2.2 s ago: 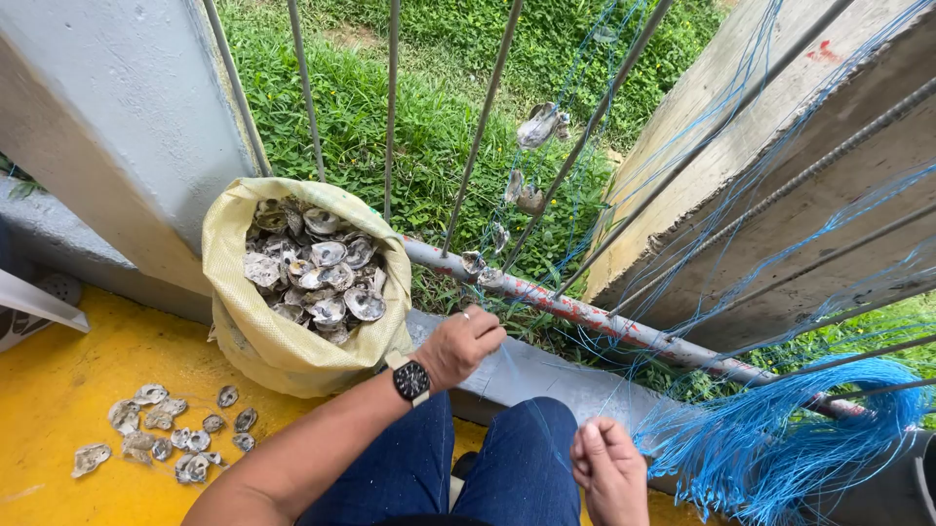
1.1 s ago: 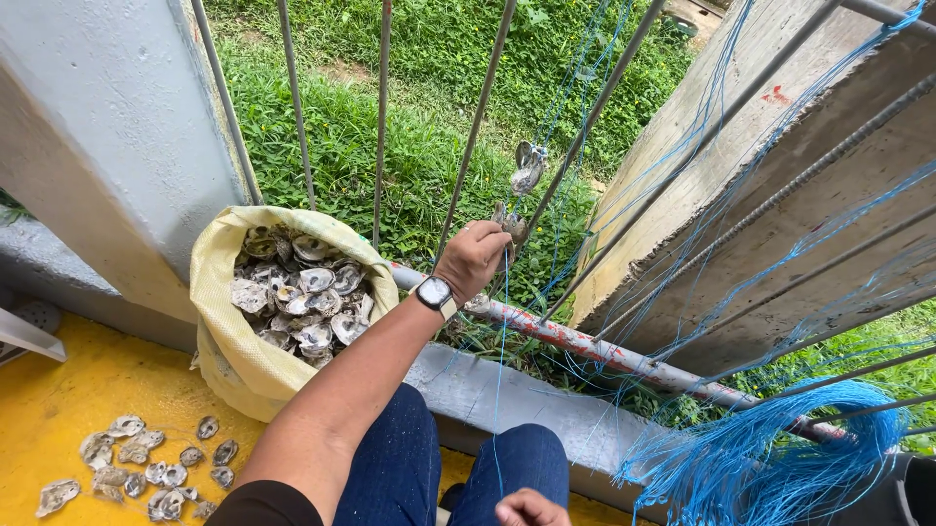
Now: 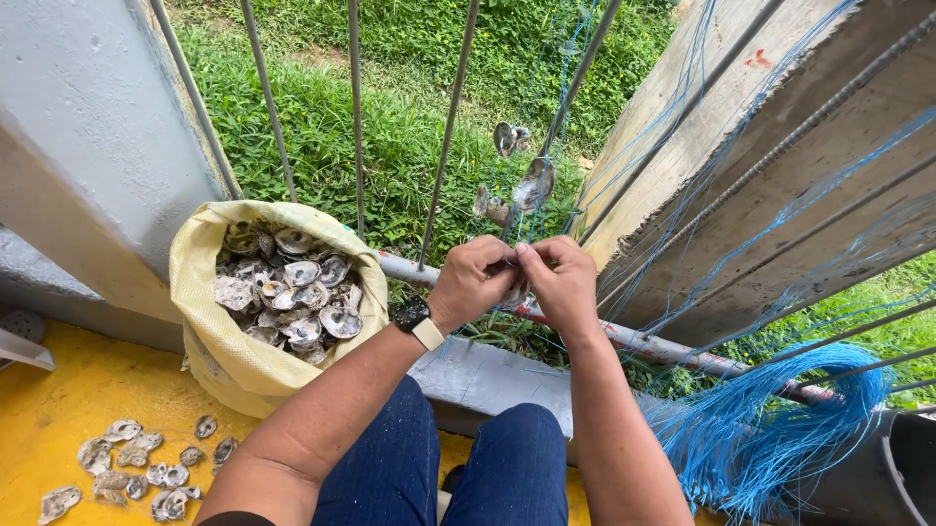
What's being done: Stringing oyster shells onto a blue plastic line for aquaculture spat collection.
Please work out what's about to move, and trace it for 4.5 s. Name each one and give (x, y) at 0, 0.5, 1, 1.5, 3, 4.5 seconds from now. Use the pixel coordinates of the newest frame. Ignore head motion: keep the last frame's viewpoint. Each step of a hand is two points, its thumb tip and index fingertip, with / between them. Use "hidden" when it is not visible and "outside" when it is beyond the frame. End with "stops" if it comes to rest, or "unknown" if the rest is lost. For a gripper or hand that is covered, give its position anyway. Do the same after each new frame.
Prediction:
blue plastic line strung with shells: (524, 234) (508, 243) (504, 295) (494, 275) (485, 257) (490, 262)
round gray oyster shell: (513, 291) (506, 260) (505, 260) (500, 220) (475, 283) (475, 283)
left hand: (517, 269)/(512, 265) (499, 240)/(500, 228) (504, 260)/(517, 240) (502, 226)/(501, 215) (292, 233)/(295, 231) (456, 321)/(467, 317)
right hand: (524, 248)/(526, 251) (500, 392)/(496, 387) (480, 376)/(482, 378) (463, 407)/(468, 420) (498, 386)/(497, 379) (500, 366)/(499, 368)

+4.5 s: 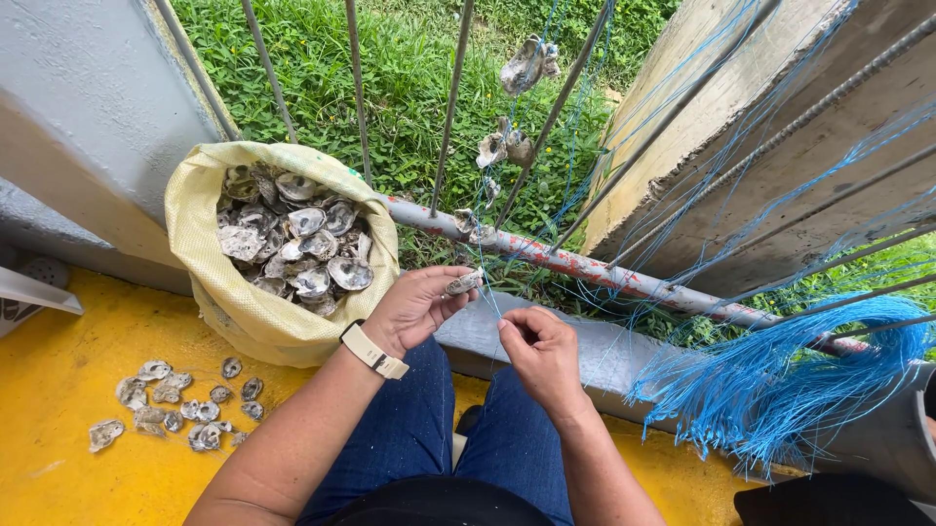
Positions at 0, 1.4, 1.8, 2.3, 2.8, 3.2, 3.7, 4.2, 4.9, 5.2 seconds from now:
small gray-white oyster shell: (464, 283) (473, 286) (472, 285) (467, 290) (474, 287) (479, 291) (505, 331) (490, 331) (486, 317) (484, 277)
left hand: (456, 277)/(468, 271) (463, 282)/(470, 273) (462, 282)/(469, 274) (461, 284)/(473, 279) (465, 286)/(474, 278) (468, 286)/(475, 278) (501, 328)/(510, 301) (499, 344)/(502, 309) (480, 317)/(487, 304) (478, 282)/(485, 267)
right hand: (502, 324)/(502, 326) (519, 325)/(518, 326) (517, 329)/(519, 329) (517, 327)/(517, 329) (519, 328)/(519, 329) (521, 327)/(522, 326) (515, 327)/(503, 320) (495, 338)/(498, 328) (579, 352)/(571, 360) (515, 382)/(521, 372)

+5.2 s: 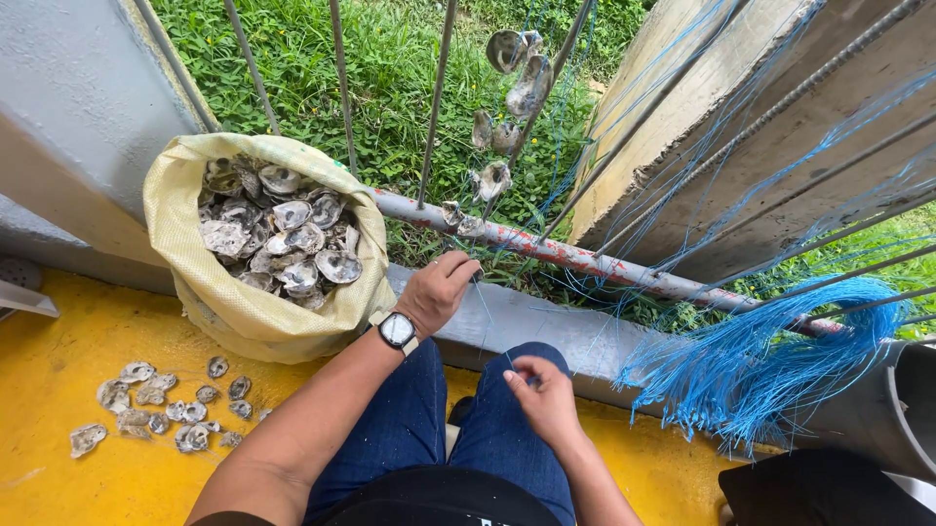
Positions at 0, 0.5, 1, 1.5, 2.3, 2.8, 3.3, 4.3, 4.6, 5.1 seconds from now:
blue plastic line strung with shells: (484, 219) (483, 226) (482, 225) (485, 227) (512, 241) (497, 232) (491, 230) (490, 205) (483, 221) (477, 224)
small gray-white oyster shell: (474, 272) (482, 265) (482, 263) (486, 281) (494, 304) (500, 280) (498, 268) (483, 221) (474, 201) (474, 201)
left hand: (468, 277)/(475, 263) (473, 267)/(479, 251) (474, 264)/(478, 248) (480, 273)/(482, 262) (489, 296)/(495, 282) (489, 278)/(488, 250) (485, 267)/(486, 251) (483, 226)/(483, 218) (470, 229)/(456, 190) (405, 285)/(403, 270)
right hand: (506, 376)/(512, 366) (481, 403)/(483, 408) (479, 411)/(487, 419) (531, 312)/(534, 305) (499, 275)/(507, 281) (487, 365)/(493, 366) (480, 385)/(479, 394) (478, 370)/(477, 371) (484, 333)/(490, 329) (489, 327)/(485, 312)

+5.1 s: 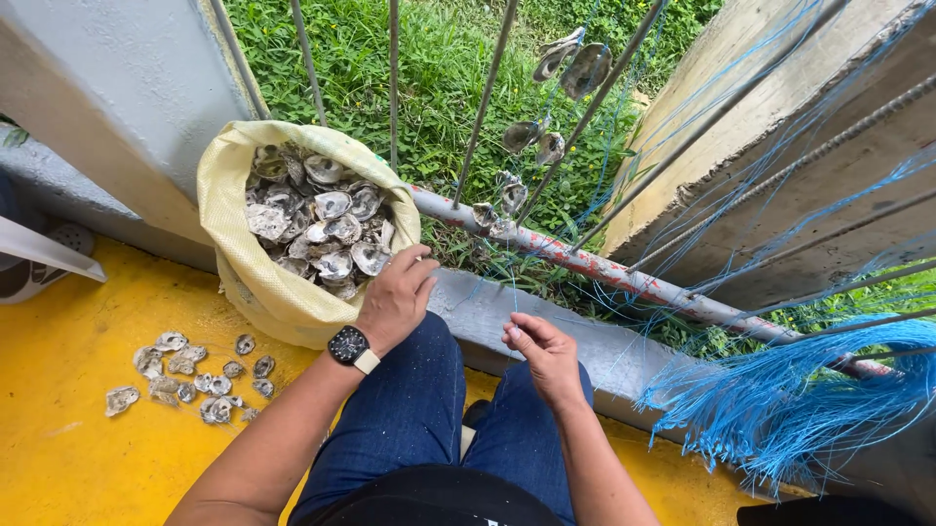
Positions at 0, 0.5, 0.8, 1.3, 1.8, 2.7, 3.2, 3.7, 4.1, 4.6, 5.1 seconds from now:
blue plastic line strung with shells: (512, 226) (521, 232) (519, 233) (517, 233) (523, 242) (533, 244) (524, 243) stops
oval white oyster shell: (331, 205) (335, 203) (337, 200) (317, 191) (467, 255) (512, 286) (379, 220) hidden hidden hidden hidden
pearly oyster shell: hidden hidden hidden hidden hidden hidden hidden (328, 166) (329, 159) (331, 185) (321, 221)
left hand: (435, 281)/(435, 266) (337, 213)/(333, 205) (344, 205)/(334, 209) (293, 188)/(293, 178) (448, 250)/(455, 231) (480, 304)/(497, 295) (371, 229)/(372, 215) (306, 182)/(300, 175) (310, 155)/(314, 151) (319, 178)/(321, 164) (300, 172)/(307, 169)
right hand: (514, 331)/(512, 316) (522, 331)/(526, 324) (521, 331)/(522, 325) (521, 330)/(523, 323) (523, 332)/(524, 324) (540, 332)/(540, 326) (538, 332)/(538, 328) (533, 335)/(532, 331) stops

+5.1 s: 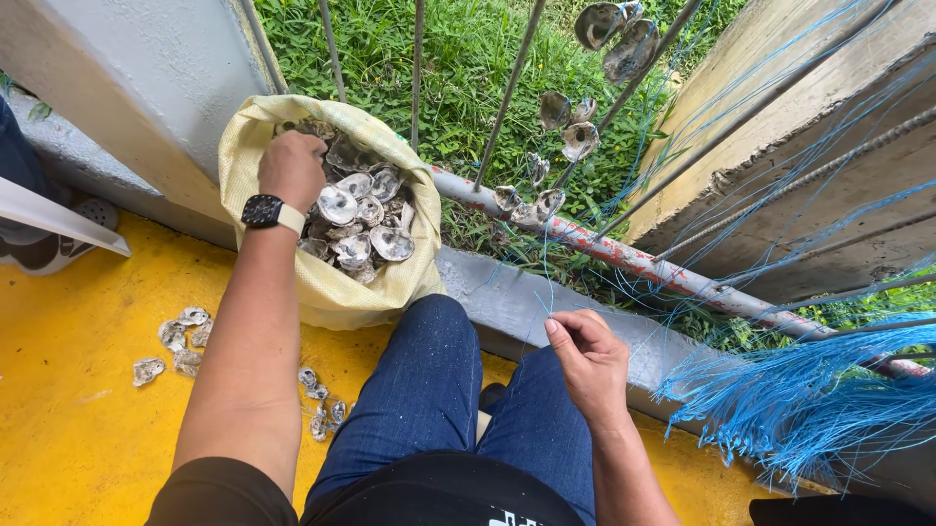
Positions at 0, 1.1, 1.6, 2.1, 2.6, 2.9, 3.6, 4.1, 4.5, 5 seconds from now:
blue plastic line strung with shells: (546, 231) (545, 231) (545, 225) (548, 222) (552, 223) (546, 227) (550, 231) (526, 225) (526, 224) (555, 217)
white oyster shell with dark inside: hidden hidden hidden hidden (318, 123) (458, 222) (543, 312) (541, 344) (534, 353) (520, 328)
left hand: (316, 154)/(323, 150) (327, 179)/(322, 153) (306, 142)/(301, 141) (332, 138)/(326, 130) (310, 129)/(305, 111) (443, 232)/(444, 201) (513, 309)/(520, 303) (517, 337)/(540, 333) (535, 343)/(534, 326) (513, 322)/(526, 310)
right hand: (549, 326)/(549, 322) (552, 325)/(552, 321) (551, 322)/(551, 318) (552, 319)/(550, 315) (547, 319)/(547, 315) (534, 320)/(532, 317) (546, 329)/(543, 325) (568, 352)/(550, 306) (537, 343)/(533, 331) (562, 348)/(550, 345)

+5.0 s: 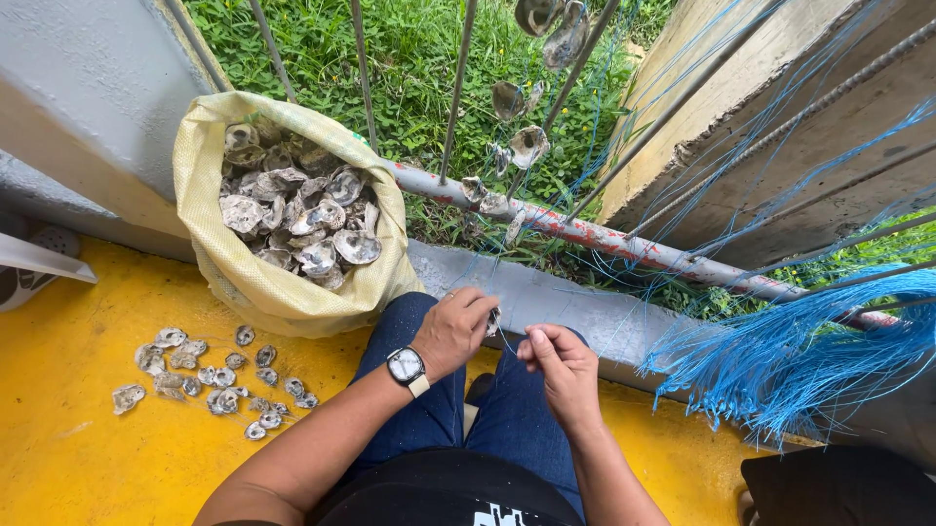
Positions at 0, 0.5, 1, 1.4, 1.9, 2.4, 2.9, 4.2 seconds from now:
blue plastic line strung with shells: (516, 205) (506, 217) (508, 221) (512, 221) (516, 247) (521, 236) (533, 247) (511, 210)
white oyster shell with dark inside: (491, 320) (491, 314) (491, 323) (493, 334) (500, 351) (499, 336) (505, 343) (501, 301)
left hand: (484, 315)/(496, 302) (484, 310)/(489, 301) (484, 316)/(486, 308) (488, 320)/(490, 313) (501, 330)/(497, 326) (493, 324)/(495, 318) (500, 346)/(511, 328) (326, 212)/(332, 202)
right hand: (535, 337)/(524, 334) (492, 369)/(491, 367) (493, 368)/(493, 371) (524, 329)/(528, 325) (502, 314)/(502, 314) (518, 341)/(519, 335) (495, 375)/(496, 372) (515, 355)/(510, 341)

